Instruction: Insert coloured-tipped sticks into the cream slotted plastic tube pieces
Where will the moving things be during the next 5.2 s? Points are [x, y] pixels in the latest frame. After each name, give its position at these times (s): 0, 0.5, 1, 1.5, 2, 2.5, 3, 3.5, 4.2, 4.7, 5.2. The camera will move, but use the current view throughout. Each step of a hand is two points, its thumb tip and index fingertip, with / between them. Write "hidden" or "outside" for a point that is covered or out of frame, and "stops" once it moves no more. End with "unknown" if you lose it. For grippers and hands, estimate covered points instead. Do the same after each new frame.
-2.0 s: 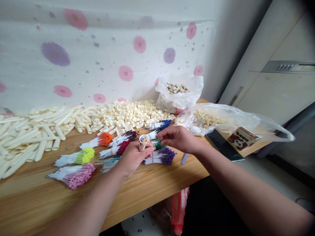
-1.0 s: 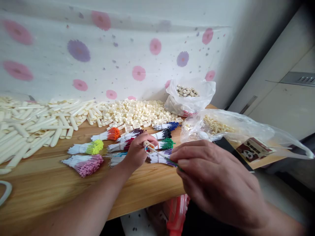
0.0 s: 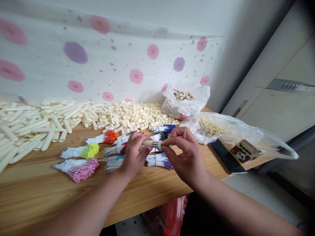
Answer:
cream slotted pen tube: [152, 144] [150, 141] [150, 139] [150, 137] [155, 149] [157, 153] [151, 146] [141, 143] [141, 145] stops
black-tipped stick: hidden hidden hidden hidden hidden hidden [163, 138] [153, 152] [172, 152] [151, 155] [149, 151]
left hand: [152, 147]/[153, 141] [152, 145]/[148, 139] [151, 142]/[146, 138] [150, 139]/[147, 142] [153, 145]/[158, 143] [152, 149]/[161, 144] [152, 144]/[157, 142] [157, 146]/[156, 152] [150, 139]/[148, 145] stops
right hand: [164, 144]/[162, 146] [163, 141]/[161, 144] [164, 140]/[157, 140] [169, 128]/[165, 130] [165, 135]/[162, 135] [165, 134]/[165, 135] [175, 129]/[176, 132] [162, 141]/[157, 137] [186, 156]/[180, 159] [164, 165]/[156, 168] [160, 158]/[154, 160]

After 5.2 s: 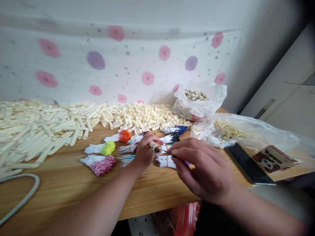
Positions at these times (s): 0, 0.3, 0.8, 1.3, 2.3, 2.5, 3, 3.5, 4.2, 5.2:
cream slotted pen tube: [155, 147] [156, 146] [157, 144] [158, 138] [152, 135] [152, 135] [160, 141] [153, 139] [150, 142] [153, 144]
left hand: [163, 141]/[161, 146] [162, 141]/[161, 146] [161, 140]/[160, 143] [163, 143]/[157, 134] [157, 136]/[155, 139] [157, 136]/[155, 139] [165, 143]/[164, 146] [165, 141]/[165, 144] [164, 139]/[165, 140] [159, 138]/[160, 141]
right hand: [176, 160]/[171, 161] [171, 157]/[166, 158] [169, 146]/[166, 148] [172, 140]/[167, 141] [181, 126]/[179, 127] [181, 124]/[183, 125] [175, 138]/[173, 142] [172, 138]/[167, 136] [174, 135]/[175, 137] [174, 158]/[168, 158]

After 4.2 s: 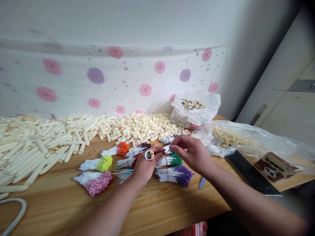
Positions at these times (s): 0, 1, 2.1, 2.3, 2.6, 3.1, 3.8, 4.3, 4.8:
cream slotted pen tube: [149, 155] [152, 158] [157, 153] [157, 153] [155, 152] [155, 149] [148, 149] [149, 149] [151, 150]
blue-tipped stick: [165, 154] [162, 168] hidden hidden hidden hidden hidden hidden hidden
left hand: [163, 153]/[165, 153] [158, 152]/[159, 154] [154, 157]/[157, 150] [155, 157]/[155, 149] [156, 154]/[154, 148] [161, 151]/[157, 154] [159, 149]/[155, 152] [160, 149]/[156, 153] [159, 150]/[156, 155]
right hand: [173, 148]/[175, 150] [173, 177]/[167, 178] [169, 155]/[167, 158] [170, 154]/[166, 157] [170, 155]/[165, 156] [219, 139]/[218, 138] [209, 141]/[209, 138] unknown

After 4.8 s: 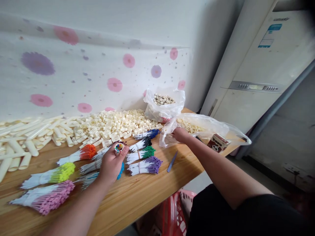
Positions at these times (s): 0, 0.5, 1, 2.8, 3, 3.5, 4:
cream slotted pen tube: [119, 149] [118, 150] [134, 159] [120, 149] [118, 150] [119, 150] [118, 164]
cream end cap with stem: hidden hidden hidden [138, 150] [138, 152] [138, 155] [142, 162]
small cream plastic cap: hidden hidden hidden hidden [162, 127] [141, 154] hidden
left hand: [127, 147]/[124, 152] [129, 149]/[127, 152] [148, 167]/[143, 172] [137, 154]/[135, 151] [137, 155]/[135, 153] [138, 156]/[136, 156] [143, 160]/[139, 162]

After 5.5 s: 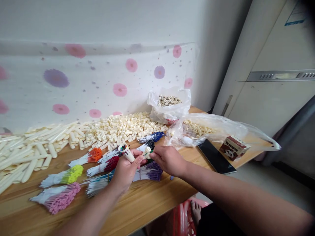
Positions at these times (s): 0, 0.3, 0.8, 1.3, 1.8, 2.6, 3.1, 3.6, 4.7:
cream slotted pen tube: [127, 153] [126, 159] [122, 159] [123, 159] [125, 159] [127, 161] [129, 162] stops
cream end cap with stem: [147, 151] [147, 156] [144, 155] [144, 154] [146, 155] [146, 161] stops
small cream plastic cap: hidden [148, 160] [144, 160] [146, 159] [147, 161] [149, 165] stops
left hand: [144, 155]/[143, 156] [142, 160]/[142, 161] [140, 159]/[140, 160] [141, 159]/[140, 160] [142, 160]/[141, 160] [144, 162]/[144, 163] [143, 164]/[144, 167] stops
right hand: [151, 154]/[155, 159] [151, 159]/[154, 161] [147, 160]/[150, 161] [185, 128]/[186, 133] [177, 140]/[177, 138] [149, 158]/[151, 159] [150, 156]/[160, 163] [149, 156]/[157, 162] [150, 156]/[155, 161]

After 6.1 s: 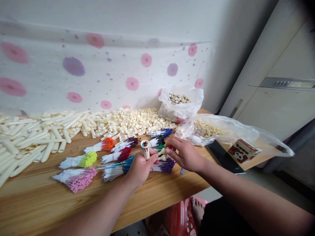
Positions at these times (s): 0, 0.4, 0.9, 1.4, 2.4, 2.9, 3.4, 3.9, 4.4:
cream slotted pen tube: [146, 149] [146, 150] [146, 150] [153, 153] [154, 155] [151, 150] [153, 150] [153, 152] [165, 145]
cream end cap with stem: [162, 152] [164, 153] [161, 151] [174, 143] [157, 150] [152, 141] [155, 142] [155, 143] [174, 133]
small cream plastic cap: [163, 158] [164, 159] [162, 156] [162, 157] hidden hidden hidden [165, 166] [168, 168]
left hand: [159, 155]/[158, 157] [159, 155]/[158, 159] [157, 153]/[157, 157] [156, 154]/[156, 159] [157, 156]/[156, 163] [162, 154]/[159, 162] [164, 155]/[159, 164] [164, 158]/[159, 164] [168, 162]/[163, 161]
right hand: [166, 149]/[169, 152] [168, 150]/[170, 154] [164, 151]/[166, 151] [180, 143]/[181, 143] [159, 150]/[163, 156] [154, 148]/[154, 139] [158, 153]/[157, 140] [161, 145]/[151, 140] [178, 127]/[178, 130]

